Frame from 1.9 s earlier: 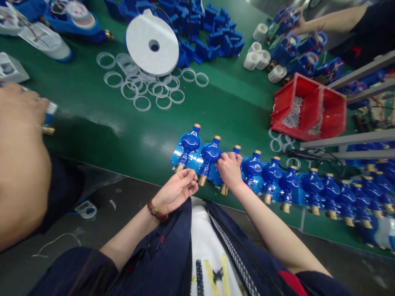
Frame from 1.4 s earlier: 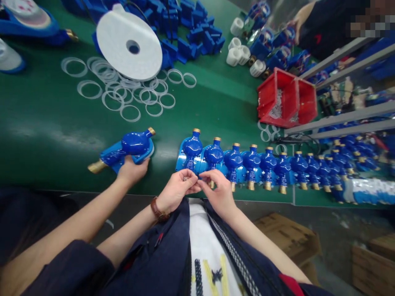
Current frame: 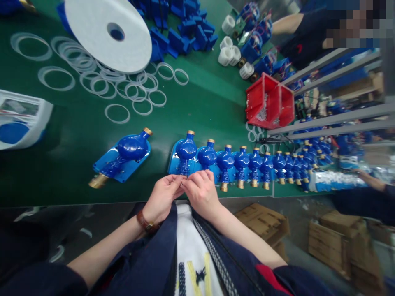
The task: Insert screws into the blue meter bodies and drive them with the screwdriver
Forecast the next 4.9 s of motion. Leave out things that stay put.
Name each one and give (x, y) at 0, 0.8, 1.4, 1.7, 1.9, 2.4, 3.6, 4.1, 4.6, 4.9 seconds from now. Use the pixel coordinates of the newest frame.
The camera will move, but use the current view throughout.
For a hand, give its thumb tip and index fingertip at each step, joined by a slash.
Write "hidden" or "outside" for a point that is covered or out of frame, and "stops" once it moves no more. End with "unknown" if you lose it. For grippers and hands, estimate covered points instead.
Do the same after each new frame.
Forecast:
blue meter body with brass ends: (127, 154) (127, 154) (127, 154) (127, 154) (127, 154) (127, 154) (127, 154) (158, 152) stops
left hand: (188, 177)/(185, 180) (180, 171)/(178, 179) (178, 173)/(176, 176) (177, 172)/(179, 174) (179, 172)/(182, 176) (174, 174)/(177, 173) (88, 146)/(103, 147) (141, 157)/(148, 154) (170, 183)/(169, 160) (168, 184)/(171, 170)
right hand: (184, 185)/(182, 185) (200, 164)/(199, 164) (201, 160)/(198, 161) (200, 162)/(198, 162) (189, 173)/(188, 170) (195, 158)/(197, 160) (178, 153)/(179, 154) (179, 158)/(179, 157) (166, 182)/(157, 183) (171, 177)/(171, 178)

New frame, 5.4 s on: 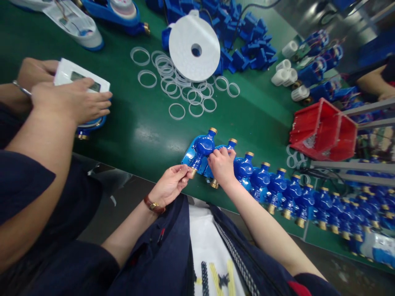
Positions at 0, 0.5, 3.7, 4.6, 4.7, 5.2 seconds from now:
handful of silver screws: hidden hidden (307, 118) (335, 206) (331, 212) (311, 218)
left hand: (192, 166)/(192, 171) (194, 169)/(193, 165) (319, 115)/(312, 116) (336, 201)/(339, 207) (333, 206)/(335, 213) (311, 208)/(319, 215)
right hand: (210, 158)/(211, 162) (190, 172)/(186, 175) unknown

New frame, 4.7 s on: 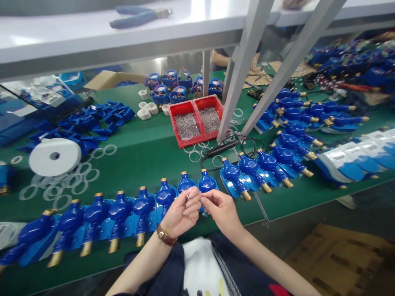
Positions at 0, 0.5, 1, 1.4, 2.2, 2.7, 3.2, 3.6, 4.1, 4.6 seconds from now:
handful of silver screws: (188, 198) (193, 213) (189, 218) (181, 232) (182, 241) (187, 251) (177, 261) (176, 256) (184, 253) (182, 243)
left hand: (193, 189)/(189, 198) (196, 200)/(195, 205) (193, 212)/(195, 216) (189, 216)/(191, 220) (187, 232)/(190, 235) (193, 235)/(194, 237) (183, 243)/(190, 241) (180, 242)/(181, 249) (187, 243)/(191, 250) (185, 234)/(186, 231)
right hand: (199, 197)/(198, 200) (199, 220)/(199, 224) (185, 232)/(182, 230) (182, 237)/(178, 230) (226, 205)/(224, 202) (194, 251)/(190, 244) (209, 207)/(209, 206) (206, 214)/(204, 210) (191, 241)/(189, 242) (190, 239)/(189, 235)

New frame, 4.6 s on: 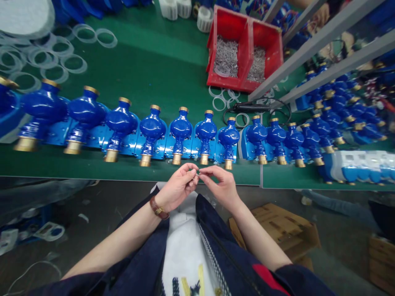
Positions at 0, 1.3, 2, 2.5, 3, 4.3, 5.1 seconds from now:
handful of silver screws: (193, 178) (184, 181) (161, 185) (155, 179) (145, 186) (137, 185) (127, 179)
left hand: (199, 170)/(198, 170) (198, 183)/(193, 162) (169, 173)/(174, 169) (157, 172)/(157, 170) (153, 178)/(161, 174) (148, 176)/(164, 168) (130, 161)/(151, 158)
right hand: (203, 176)/(201, 173) (204, 171)/(197, 164) (198, 155)/(198, 159) (189, 161)/(188, 154) (171, 175)/(170, 171) (152, 181)/(152, 176) (173, 156)/(177, 156)

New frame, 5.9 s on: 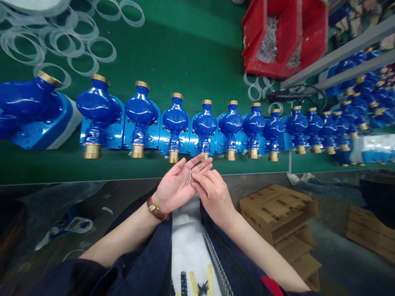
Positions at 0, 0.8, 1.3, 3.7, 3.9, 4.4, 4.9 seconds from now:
handful of silver screws: (188, 177) (180, 176) (184, 178) hidden (186, 183) (175, 191) (175, 189)
left hand: (187, 158)/(204, 154) (180, 161)/(194, 154) (184, 162)/(201, 160) unknown
right hand: (194, 183)/(190, 178) (217, 155)/(215, 156) (193, 178)/(190, 169) (209, 166)/(204, 156) (193, 180)/(186, 172) (178, 195)/(173, 187) (181, 179)/(179, 180)

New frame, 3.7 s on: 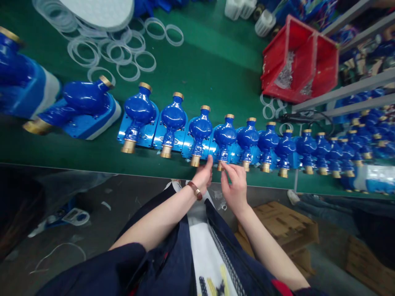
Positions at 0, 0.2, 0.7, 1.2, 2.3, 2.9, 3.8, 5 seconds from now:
handful of silver screws: hidden (201, 188) (193, 194) (192, 192) (184, 184) (183, 184) hidden hidden
right hand: (225, 175)/(221, 165) (209, 186)/(204, 177) (195, 199)/(191, 190) (201, 183)/(198, 184) (213, 157)/(213, 157) (210, 159)/(210, 160) (205, 160)/(211, 160) (185, 158)/(185, 160)

